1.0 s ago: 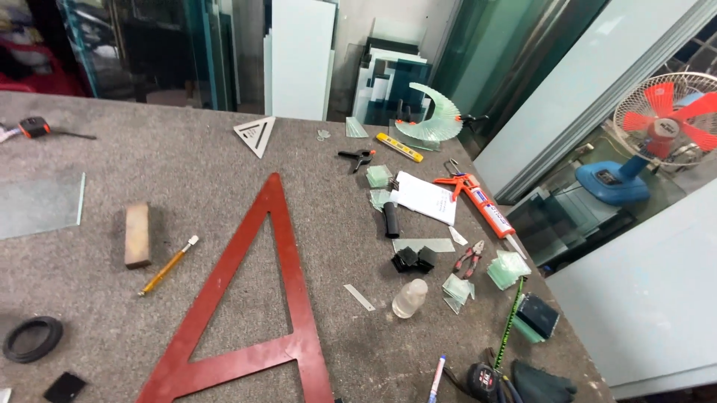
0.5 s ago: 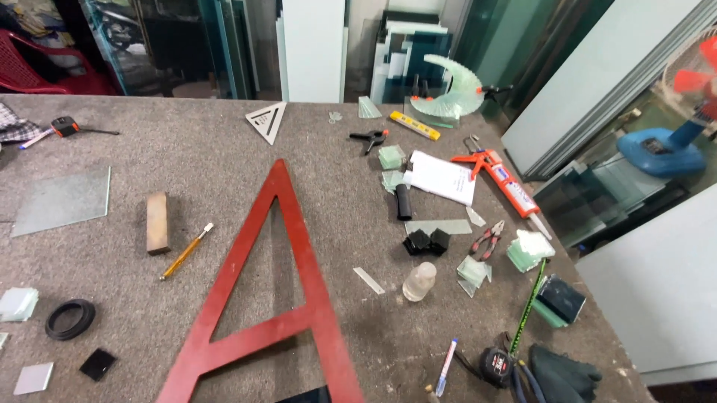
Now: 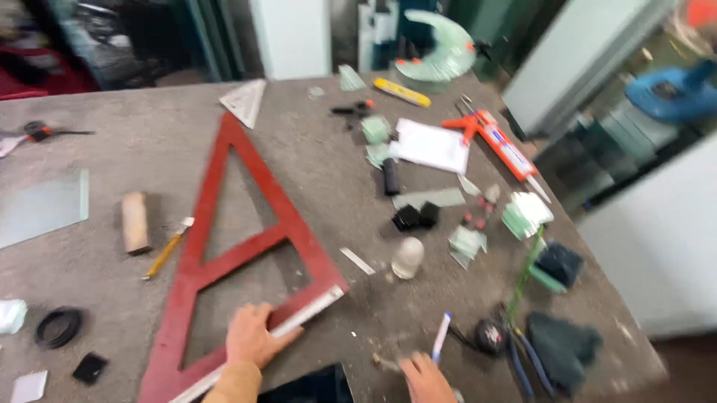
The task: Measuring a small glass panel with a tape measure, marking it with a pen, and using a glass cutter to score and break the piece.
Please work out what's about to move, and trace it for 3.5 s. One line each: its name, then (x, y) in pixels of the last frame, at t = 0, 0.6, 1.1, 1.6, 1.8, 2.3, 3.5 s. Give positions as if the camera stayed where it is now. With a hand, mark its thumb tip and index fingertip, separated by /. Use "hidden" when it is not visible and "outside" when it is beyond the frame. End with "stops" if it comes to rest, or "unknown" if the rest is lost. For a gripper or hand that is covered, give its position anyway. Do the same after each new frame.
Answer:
dark rectangular glass panel: (308, 387) (294, 384) (311, 388) (325, 392) (331, 393) (357, 402) (351, 401)
blue-handled glass pliers: (524, 356) (524, 356) (519, 352) (525, 367) (559, 386) outside outside
clear-handled glass cutter: (412, 375) (412, 360) stops
left hand: (299, 333)/(270, 320) (265, 368)/(218, 380) unknown
right hand: (410, 376)/(400, 370) (507, 370)/(526, 365) (511, 378)/(527, 364) (518, 399)/(532, 378) outside outside outside

